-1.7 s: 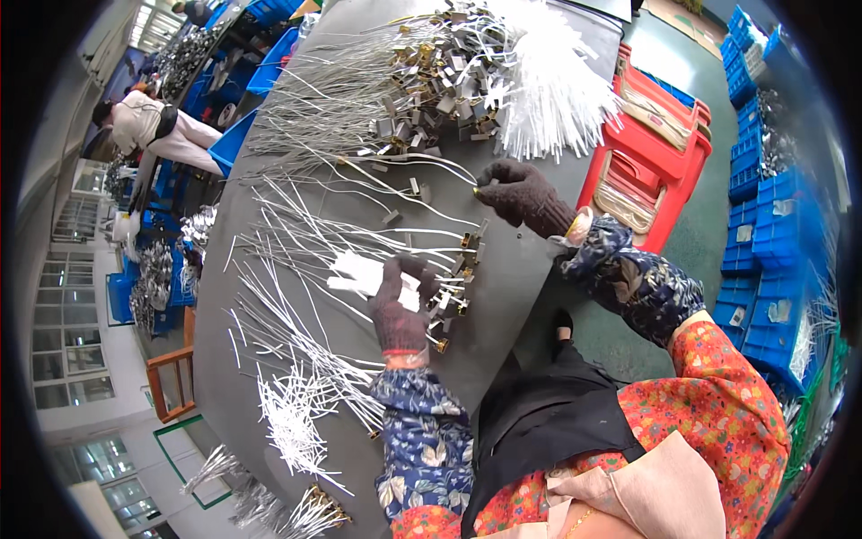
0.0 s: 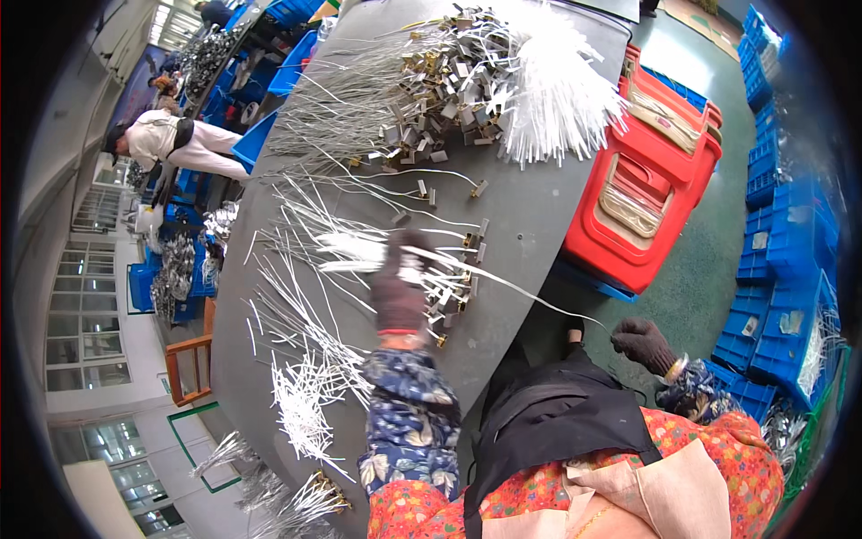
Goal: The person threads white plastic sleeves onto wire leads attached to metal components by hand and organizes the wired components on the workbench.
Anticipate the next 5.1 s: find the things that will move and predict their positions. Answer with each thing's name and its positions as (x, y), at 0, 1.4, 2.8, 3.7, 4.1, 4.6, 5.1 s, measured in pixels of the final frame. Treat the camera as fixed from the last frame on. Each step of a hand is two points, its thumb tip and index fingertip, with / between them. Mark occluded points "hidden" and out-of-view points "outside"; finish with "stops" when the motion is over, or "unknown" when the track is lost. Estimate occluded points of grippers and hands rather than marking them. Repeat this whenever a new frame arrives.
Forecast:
bunch of short white sleeves: (364, 253) (398, 340) (231, 270) (228, 275) (253, 238) (238, 273) (361, 296)
bundle of sleeved wires with metal components: (370, 259) (355, 245) (323, 242) stops
left hand: (398, 241)/(423, 239) (405, 342)/(398, 336) (240, 273)/(245, 272) (241, 266)/(247, 274) (255, 245)/(255, 252) (245, 270)/(257, 272) (389, 288)/(387, 278)
right hand: (617, 336)/(617, 339) (377, 258)/(372, 243) (446, 275)/(455, 251) (463, 276)/(466, 260) (463, 282)/(467, 266) (458, 284)/(458, 268) (481, 292)/(475, 279)

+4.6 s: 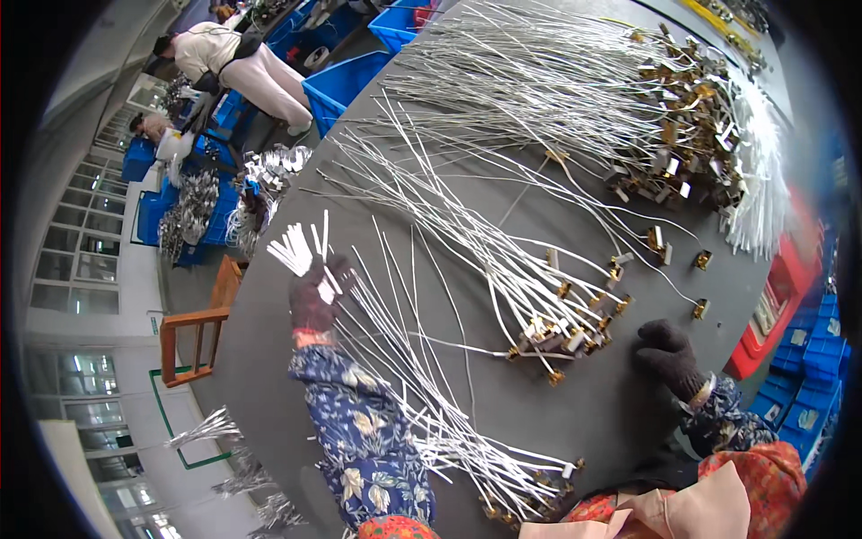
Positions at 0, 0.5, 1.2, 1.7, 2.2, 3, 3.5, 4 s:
bunch of short white sleeves: (302, 256) (565, 368) (615, 346) (624, 294) (571, 294) (581, 366) (689, 354) (633, 379)
wire lead with metal component: (613, 232) (613, 232) (634, 225) (693, 349) (693, 355) (684, 372) (669, 334) (588, 350)
left hand: (316, 256)/(333, 261) (606, 363)/(594, 345) (643, 328)/(646, 325) (643, 281)/(648, 273) (611, 259)/(602, 244) (626, 327)/(622, 311) (712, 358)/(708, 353) (674, 361)/(662, 351)
right hand: (642, 358)/(643, 337) (660, 370)/(651, 352) (713, 340)/(707, 305) (753, 436)/(751, 438) (749, 426)/(747, 428) (742, 426)/(741, 428) (734, 423)/(730, 424) (709, 389)/(699, 383)

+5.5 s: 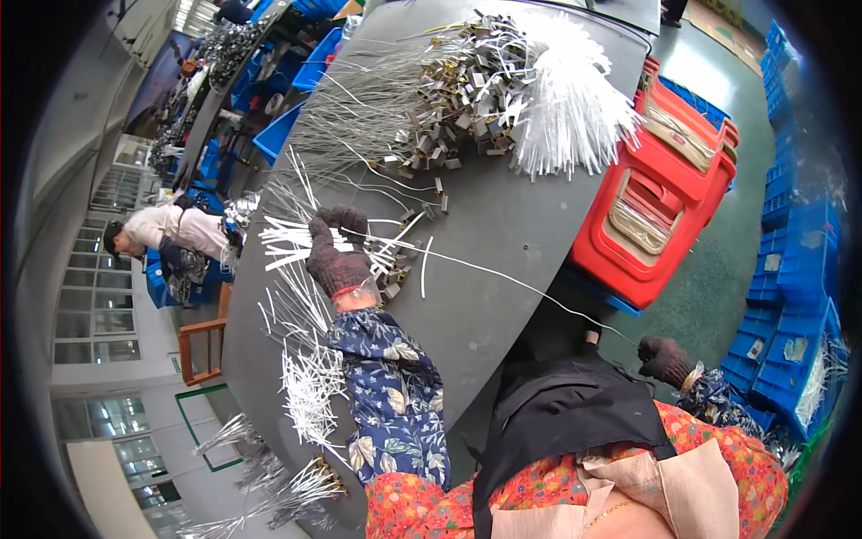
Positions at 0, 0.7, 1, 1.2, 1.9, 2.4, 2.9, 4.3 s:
bunch of short white sleeves: (296, 241) (395, 266) (396, 263) (354, 251) (409, 244) (308, 246) (437, 289) (329, 258)
wire lead with metal component: (485, 269) (457, 270) (385, 253) (371, 247) hidden hidden hidden hidden
wire lead with metal component: (377, 187) (377, 187) (377, 187) (377, 187) (463, 258) (481, 296) (483, 303) (463, 291)
left hand: (314, 218)/(324, 210) (431, 257)/(444, 254) (429, 258)/(432, 262) (377, 257)/(382, 264) (430, 233)/(444, 232) (325, 228)/(339, 221) (468, 286)/(469, 276) (350, 237)/(369, 233)
right hand: (644, 374)/(645, 358) (622, 358)/(620, 345) (486, 307)/(473, 264) (451, 252)/(435, 215) (633, 362)/(633, 346) (645, 374)/(646, 357) (633, 365)/(632, 352) (631, 373)/(633, 376)

